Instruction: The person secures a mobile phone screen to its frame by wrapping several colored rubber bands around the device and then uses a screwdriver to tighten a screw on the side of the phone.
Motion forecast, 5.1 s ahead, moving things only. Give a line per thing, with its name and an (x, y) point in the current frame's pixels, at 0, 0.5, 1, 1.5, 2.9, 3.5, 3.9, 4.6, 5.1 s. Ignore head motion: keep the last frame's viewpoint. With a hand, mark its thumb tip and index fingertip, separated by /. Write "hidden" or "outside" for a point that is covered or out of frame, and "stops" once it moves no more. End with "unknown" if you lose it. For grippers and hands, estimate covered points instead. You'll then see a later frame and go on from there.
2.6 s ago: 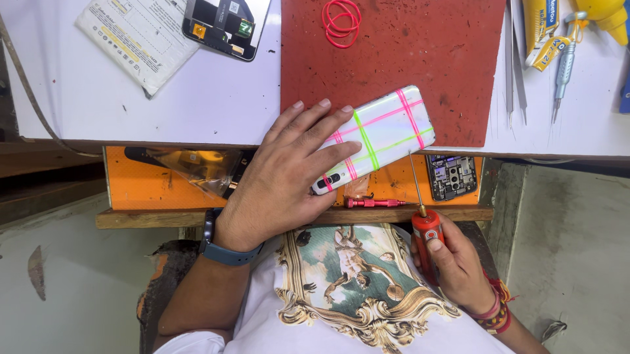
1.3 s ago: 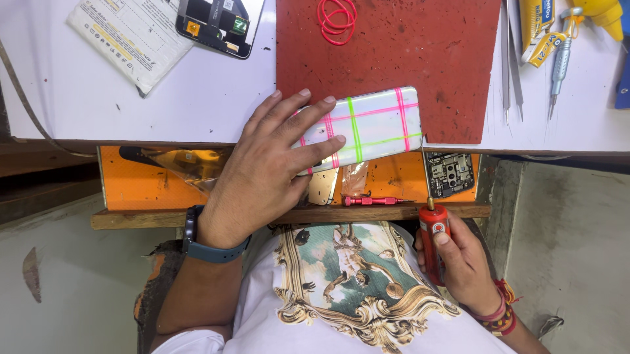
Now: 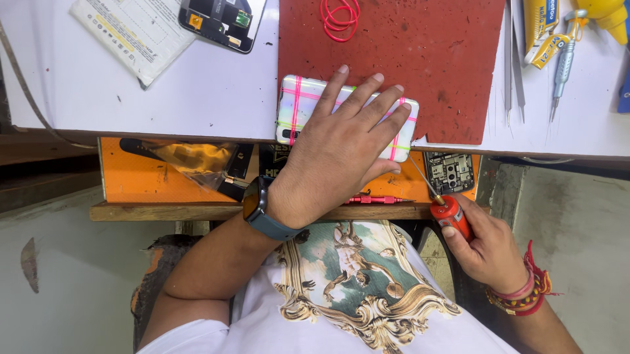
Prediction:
red electric screwdriver with long metal shaft: (448, 213) (448, 215) (453, 214) (457, 210) (461, 206) (462, 207) (461, 205) (461, 208) (469, 206)
left hand: (398, 173)/(405, 107) (396, 174)/(405, 108) (392, 175)/(404, 111) (389, 182)/(409, 118) (387, 195)/(407, 133) (381, 203)/(407, 134) (376, 194)/(405, 140) (384, 171)/(402, 146) (384, 163)/(399, 146)
right hand: (444, 228)/(449, 197) (443, 229)/(449, 197) (449, 228)/(455, 197) (453, 225)/(458, 193) (455, 218)/(461, 189) (455, 220)/(462, 191) (456, 218)/(464, 188) (457, 222)/(466, 190) (466, 219)/(471, 189)

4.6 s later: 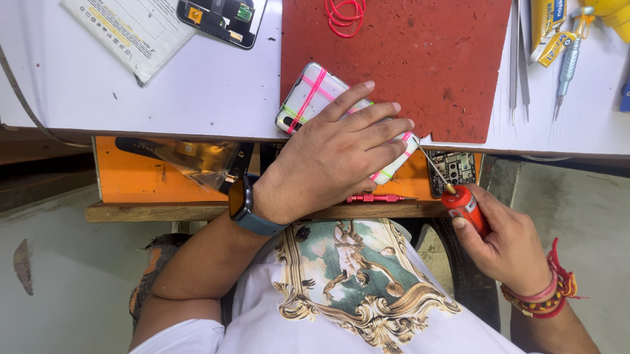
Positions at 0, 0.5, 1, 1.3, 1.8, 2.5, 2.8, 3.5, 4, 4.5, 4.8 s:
white smartphone wrapped in pink and green rubber bands: (348, 124) (348, 124) (340, 126) (339, 126) (337, 144) (341, 183) (378, 147) (358, 103) stops
red electric screwdriver with long metal shaft: (460, 205) (468, 202) (424, 192) (437, 188) (434, 185) (397, 187) (508, 207) (382, 212) stops
left hand: (385, 168)/(404, 142) (385, 158)/(401, 142) (404, 159)/(390, 81) (323, 158)/(288, 67) (293, 145)/(271, 63) (345, 188)/(354, 159) (337, 189)/(339, 146) (338, 150)/(333, 107) stops
right hand: (456, 218)/(465, 187) (465, 215)/(470, 185) (438, 196)/(416, 172) (448, 195)/(423, 170) (447, 190)/(415, 163) (410, 198)/(388, 166) (506, 238)/(492, 169) (380, 229)/(380, 190) stops

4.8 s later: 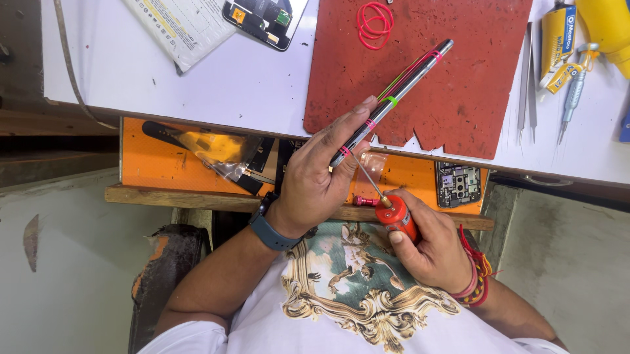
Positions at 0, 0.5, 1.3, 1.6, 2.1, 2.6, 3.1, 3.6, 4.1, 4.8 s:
white smartphone wrapped in pink and green rubber bands: (391, 103) (392, 103) (388, 107) (390, 110) (390, 109) (389, 109) (390, 111) (389, 110) (392, 112) (376, 110)
red electric screwdriver with long metal shaft: (396, 215) (396, 213) (402, 213) (397, 217) (399, 216) (398, 217) (397, 219) (402, 209) (407, 208) (402, 228)
left hand: (366, 148)/(368, 105) (366, 147)/(367, 109) (363, 149)/(362, 113) (365, 152)/(363, 116) (366, 154)/(364, 115) (365, 153)/(363, 115) (365, 153)/(365, 117) (364, 152)/(364, 114) (366, 156)/(371, 115) (343, 149)/(370, 126)
right hand: (393, 232)/(395, 194) (393, 231)/(394, 195) (396, 231)/(401, 192) (392, 235)/(398, 195) (394, 234)/(401, 193) (393, 235)/(398, 196) (392, 237)/(396, 198) (394, 226)/(402, 188) (401, 224)/(406, 188) (401, 245)/(399, 210)

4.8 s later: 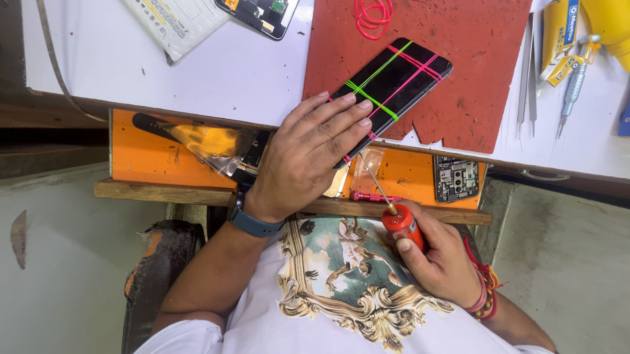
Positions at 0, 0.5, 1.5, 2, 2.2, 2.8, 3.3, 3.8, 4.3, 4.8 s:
red electric screwdriver with long metal shaft: (401, 224) (397, 224) (400, 226) (405, 222) (406, 221) (417, 216) (438, 195) (444, 188) (440, 189) (435, 185)
right hand: (400, 241)/(398, 206) (396, 241)/(395, 205) (399, 242)/(396, 207) (404, 237)/(400, 203) (406, 236)/(402, 203) (416, 229)/(410, 200) (438, 205)/(428, 179) (443, 197)/(434, 174) (439, 199)/(433, 173) (431, 196)/(429, 168)

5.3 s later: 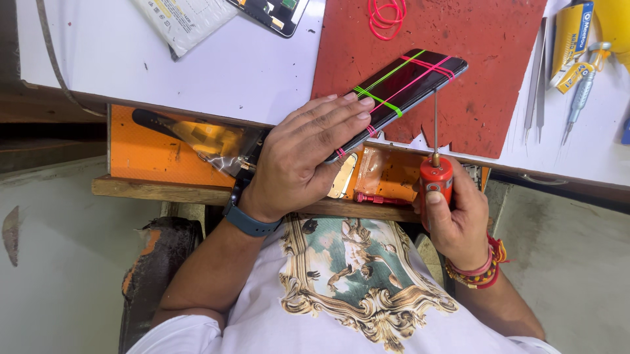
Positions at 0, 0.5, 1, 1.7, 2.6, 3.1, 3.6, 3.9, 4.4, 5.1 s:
white smartphone wrapped in pink and green rubber bands: (384, 102) (383, 102) (382, 102) (380, 103) (381, 107) (378, 106) (376, 103) (358, 121) (363, 140) (338, 169)
red electric screwdriver with long metal shaft: (436, 178) (432, 177) (436, 173) (425, 172) (435, 172) (438, 172) (437, 173) (457, 171) (439, 192) (412, 191)
left hand: (341, 147)/(367, 114) (346, 144)/(364, 110) (352, 140)/(359, 106) (346, 136)/(350, 102) (345, 138)/(351, 105) (344, 137)/(349, 104) (340, 132)/(342, 100) (321, 116)/(331, 98) (332, 125)/(343, 105) (349, 182)/(349, 100)
right hand: (430, 190)/(428, 162) (426, 190)/(426, 162) (430, 185)/(431, 153) (416, 182)/(423, 153) (432, 184)/(428, 152) (437, 183)/(430, 156) (439, 181)/(427, 159) (467, 184)/(449, 150) (459, 208)/(427, 171) (426, 199)/(401, 174)

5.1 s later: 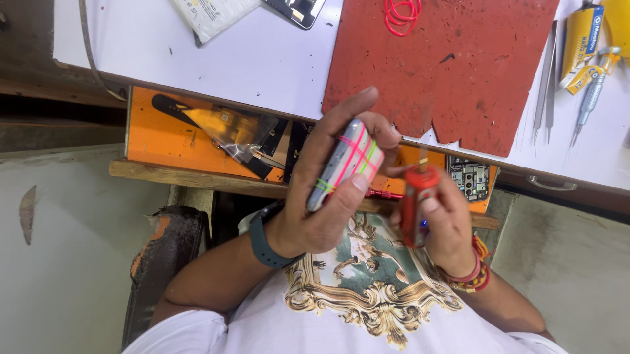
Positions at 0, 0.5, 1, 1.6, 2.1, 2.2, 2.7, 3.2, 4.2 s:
white smartphone wrapped in pink and green rubber bands: (349, 165) (360, 168) (361, 170) (362, 169) (361, 171) (360, 171) (358, 169) (353, 165) (358, 163)
red electric screwdriver with long metal shaft: (419, 193) (409, 236) (408, 236) (408, 231) (412, 228) (412, 227) (414, 225) (405, 235) (403, 230)
left hand: (360, 178)/(363, 97) (354, 198)/(388, 118) (354, 200)/(392, 124) (356, 197)/(391, 123) (355, 197)/(391, 125) (355, 196)/(392, 124) (353, 195)/(390, 124) (350, 195)/(386, 118) (350, 199)/(389, 124)
right hand: (434, 201)/(409, 175) (411, 257)/(402, 210) (409, 258)/(401, 210) (408, 251)/(404, 207) (412, 247)/(406, 204) (412, 247)/(406, 203) (414, 244)/(408, 204) (406, 257)/(399, 211) (400, 249)/(396, 205)

